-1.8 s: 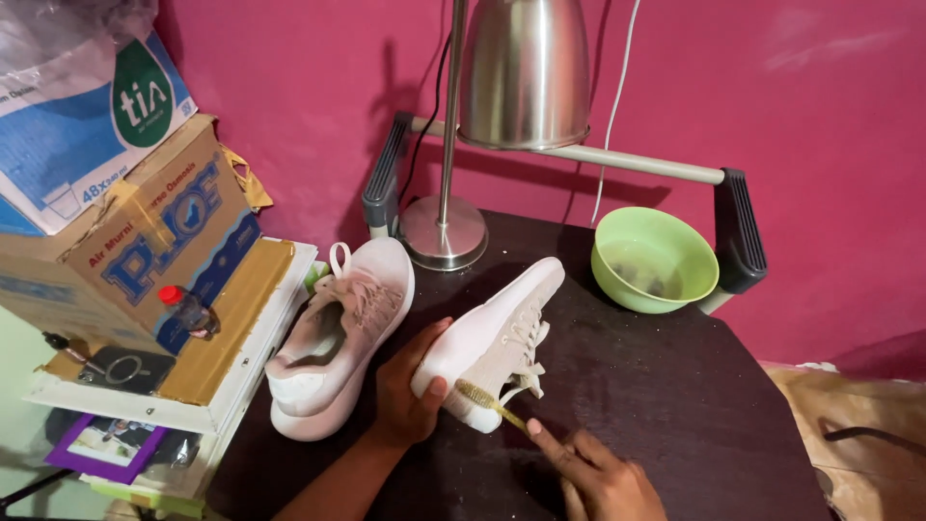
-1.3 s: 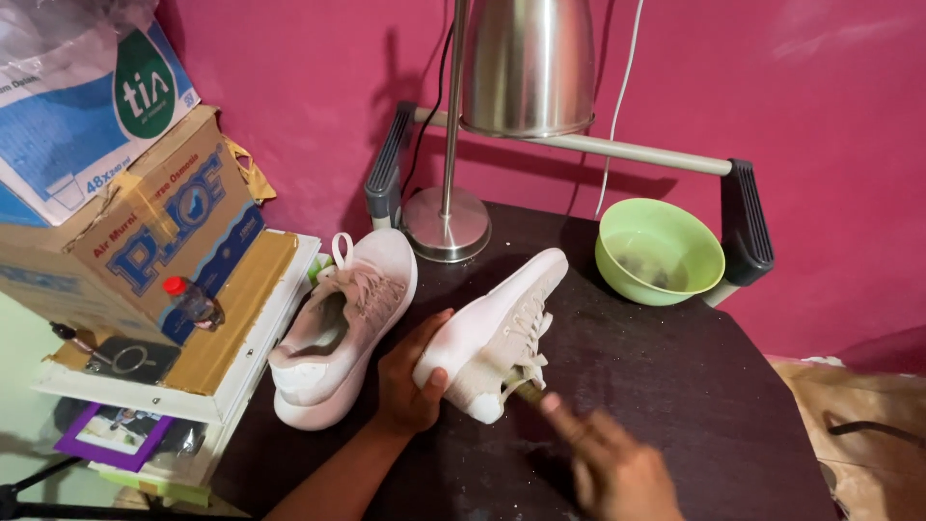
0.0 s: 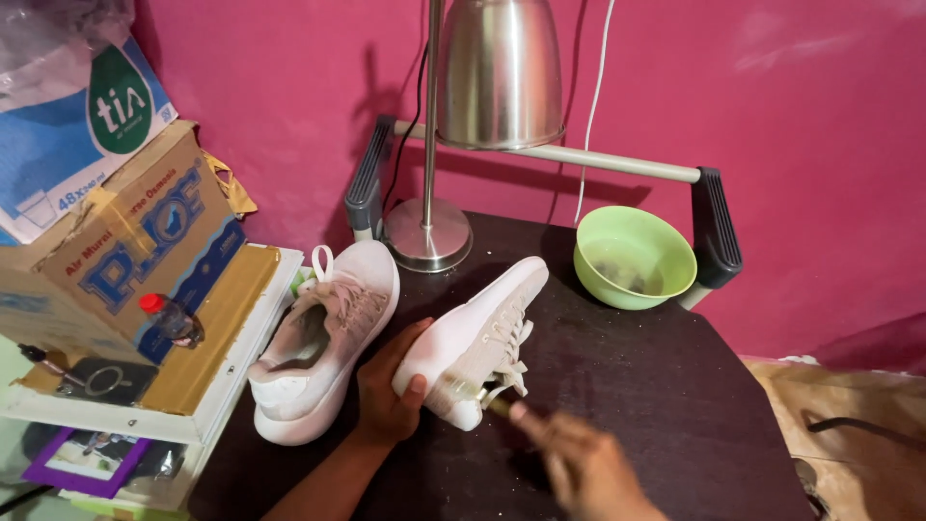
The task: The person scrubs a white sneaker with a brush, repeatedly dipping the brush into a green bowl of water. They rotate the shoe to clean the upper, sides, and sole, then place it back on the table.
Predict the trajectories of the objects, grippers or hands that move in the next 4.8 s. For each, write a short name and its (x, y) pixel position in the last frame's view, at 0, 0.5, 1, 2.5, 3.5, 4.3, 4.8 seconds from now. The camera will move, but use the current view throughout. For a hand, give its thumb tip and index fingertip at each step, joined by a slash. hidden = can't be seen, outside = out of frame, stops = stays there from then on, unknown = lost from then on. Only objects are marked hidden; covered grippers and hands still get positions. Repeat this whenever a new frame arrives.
yellow toothbrush: (495, 405) (508, 392) (502, 402) (516, 371) (527, 363) (518, 371) (551, 331)
left hand: (420, 375)/(424, 326) (423, 377)/(426, 326) (419, 374)/(423, 323) (410, 354)/(419, 317) (421, 358)/(424, 328) (414, 360)/(413, 338) (405, 350)/(405, 329)
right hand: (548, 446)/(516, 406) (567, 445)/(535, 399) (555, 446)/(526, 407) (553, 413)/(532, 375) (571, 412)/(542, 368) (564, 413)/(536, 376) (584, 387)/(566, 338)

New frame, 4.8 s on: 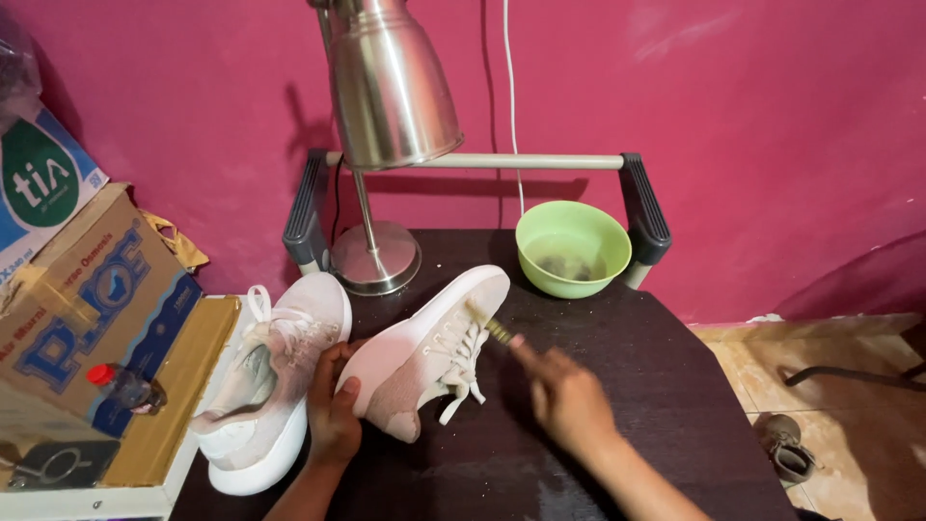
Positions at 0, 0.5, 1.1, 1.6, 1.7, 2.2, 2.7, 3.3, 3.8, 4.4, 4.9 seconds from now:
yellow toothbrush: (501, 334) (466, 365) (508, 324) (519, 315) (495, 336) (525, 315) (513, 314) (498, 325) (534, 304) (535, 307) (514, 329)
left hand: (355, 377)/(356, 357) (349, 377)/(352, 349) (354, 381)/(357, 354) (344, 370)/(349, 345) (341, 368)/(347, 343) (333, 363)/(344, 343) (329, 361)/(342, 342) (330, 364)/(342, 345) (328, 362)/(340, 345) (319, 358)/(338, 343) (317, 357)/(339, 345)
right hand: (541, 383)/(516, 338) (507, 411)/(483, 370) (542, 371)/(525, 331) (545, 370)/(528, 324) (533, 381)/(509, 340) (551, 362)/(534, 318) (545, 366)/(526, 320) (526, 374)/(511, 330) (554, 355)/(544, 313) (556, 358)/(546, 316) (551, 378)/(524, 332)

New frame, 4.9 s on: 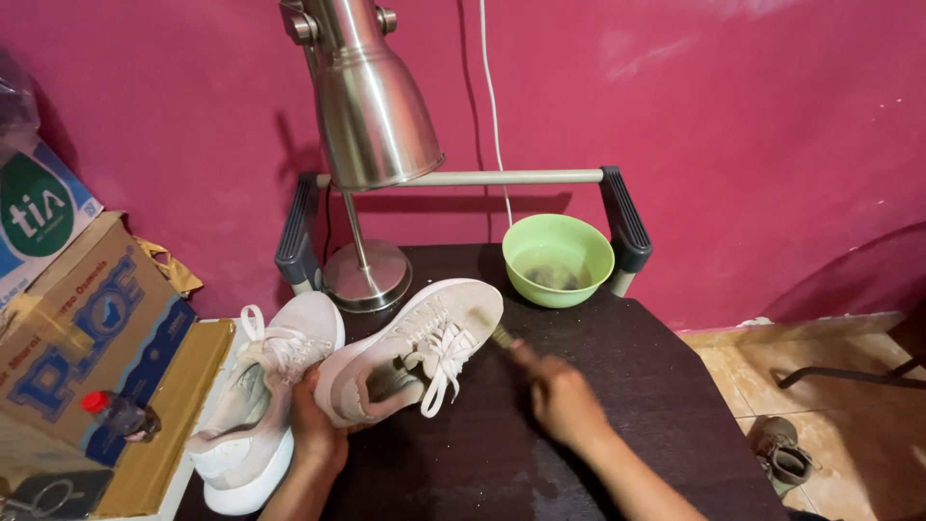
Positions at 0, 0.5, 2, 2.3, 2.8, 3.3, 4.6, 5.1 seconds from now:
white sneaker: (408, 353) (406, 350) (426, 352) (427, 353) (415, 358) (416, 360) (409, 339) (413, 340)
yellow toothbrush: (503, 339) (529, 330) (568, 258) (591, 240) (601, 266) stops
left hand: (309, 375)/(331, 363) (308, 367)/(346, 363) (420, 423)/(368, 373) (424, 426)/(374, 395) (401, 427)/(344, 385) (400, 435)/(343, 384) (386, 396)/(348, 351) (381, 393)/(340, 344)
right hand: (542, 385)/(513, 341) (560, 367)/(536, 336) (600, 266)/(590, 265) (612, 258)/(602, 244) (618, 302)/(611, 276) (621, 307)/(607, 281) (619, 318)/(612, 274) (615, 318)/(611, 271)

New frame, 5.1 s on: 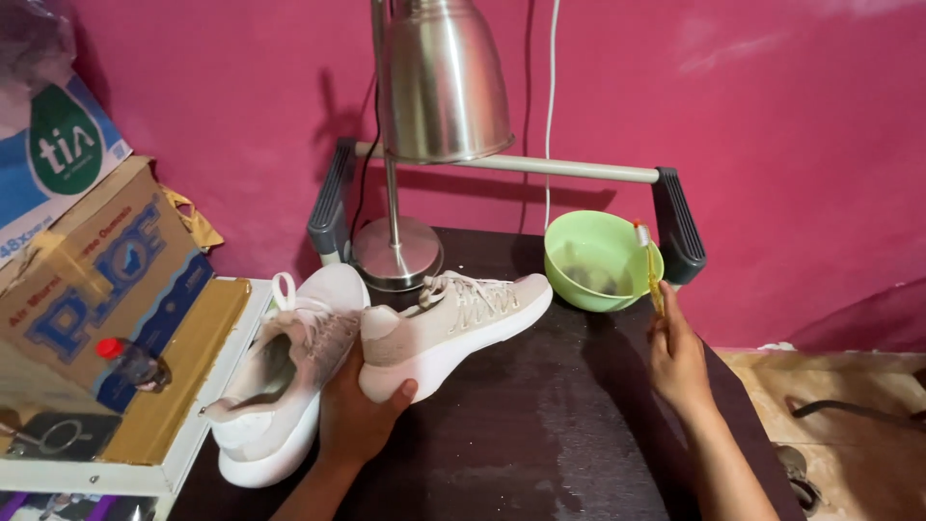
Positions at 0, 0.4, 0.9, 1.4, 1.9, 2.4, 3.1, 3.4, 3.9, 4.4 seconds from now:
yellow toothbrush: (653, 276) (542, 328) (472, 401) (455, 422) (457, 421) (451, 386) (446, 390) (486, 357) (492, 370) (519, 374)
left hand: (412, 382)/(373, 324) (412, 380)/(361, 316) (401, 378)/(363, 321) (405, 379)/(375, 332) (405, 383)/(378, 333) (409, 389)/(381, 333) (416, 388)/(383, 335) (418, 389)/(385, 336) (429, 401)/(381, 333) (440, 403)/(385, 349)
right hand: (663, 333)/(665, 282) (584, 390)/(560, 342) (523, 474)/(494, 417) (503, 496)/(471, 446) (499, 494)/(476, 443) (508, 464)/(471, 404) (499, 452)/(466, 409) (526, 421)/(504, 375) (532, 437)/(509, 388) (557, 441)/(538, 391)

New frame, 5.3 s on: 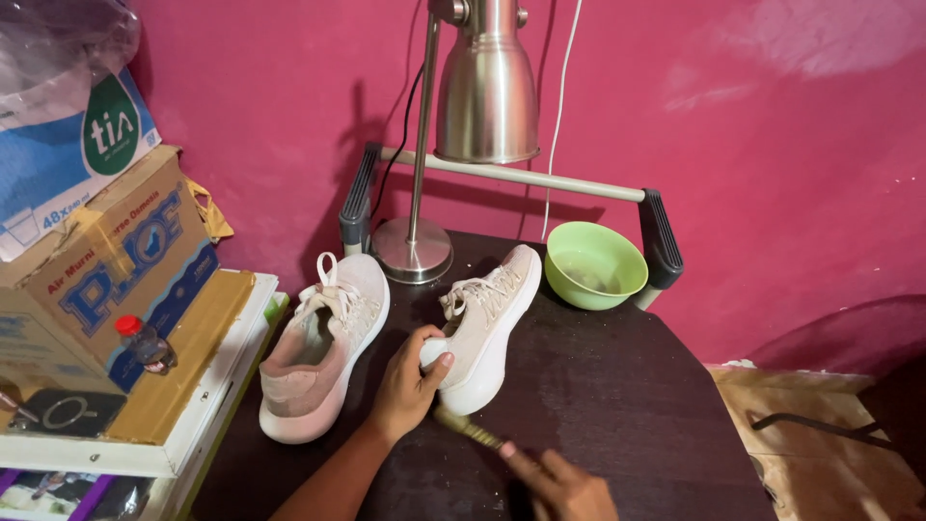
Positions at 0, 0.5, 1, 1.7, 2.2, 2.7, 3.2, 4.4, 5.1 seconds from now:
white sneaker: (483, 327) (476, 326) (467, 333) (429, 381) (417, 388) (423, 389) (428, 393) (471, 410) (468, 412)
yellow toothbrush: (485, 437) (484, 440) (535, 346) (564, 319) (551, 320) (541, 335) (543, 331) (532, 342) (538, 348)
left hand: (448, 356)/(443, 340) (456, 369)/(434, 341) (426, 365)/(417, 349) (390, 412)/(359, 388) (371, 425)/(341, 397) (378, 427)/(346, 397) (383, 433)/(350, 401) (473, 478)/(480, 498) (445, 476)/(463, 498)
right hand: (540, 481)/(509, 445) (538, 471)/(508, 447) (581, 390)/(551, 351) (598, 365)/(580, 331) (587, 370)/(566, 330) (583, 380)/(561, 344) (584, 375)/(560, 341) (566, 402)/(545, 352) (578, 396)/(552, 356)

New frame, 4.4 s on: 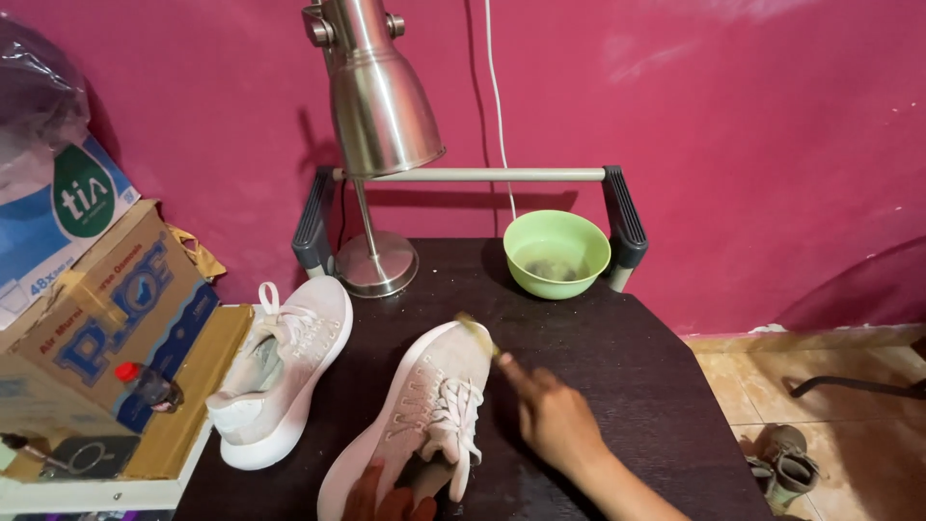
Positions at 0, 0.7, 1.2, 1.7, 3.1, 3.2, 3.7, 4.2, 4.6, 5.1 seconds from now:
white sneaker: (420, 423) (413, 425) (412, 426) (418, 427) (426, 431) (422, 428) (420, 437) (421, 446) (423, 442) (426, 437)
yellow toothbrush: (489, 344) (495, 349) (519, 348) (483, 364) (489, 352) (457, 413) (424, 457) (418, 491) (470, 435) (408, 472)
left hand: (423, 491)/(432, 510) (388, 493)/(414, 512) (387, 511)/(422, 504) (413, 500)/(431, 520) (433, 503)/outside (434, 505)/outside (437, 510)/outside outside/(462, 520) outside outside/(473, 503)
right hand: (530, 401)/(503, 353) (540, 394)/(510, 355) (556, 387)/(520, 361) (540, 396)/(498, 364) (534, 392)/(503, 360) (508, 434)/(462, 418) (498, 502)/(440, 460) outside (507, 456)/(521, 463) (459, 503)/(428, 465)

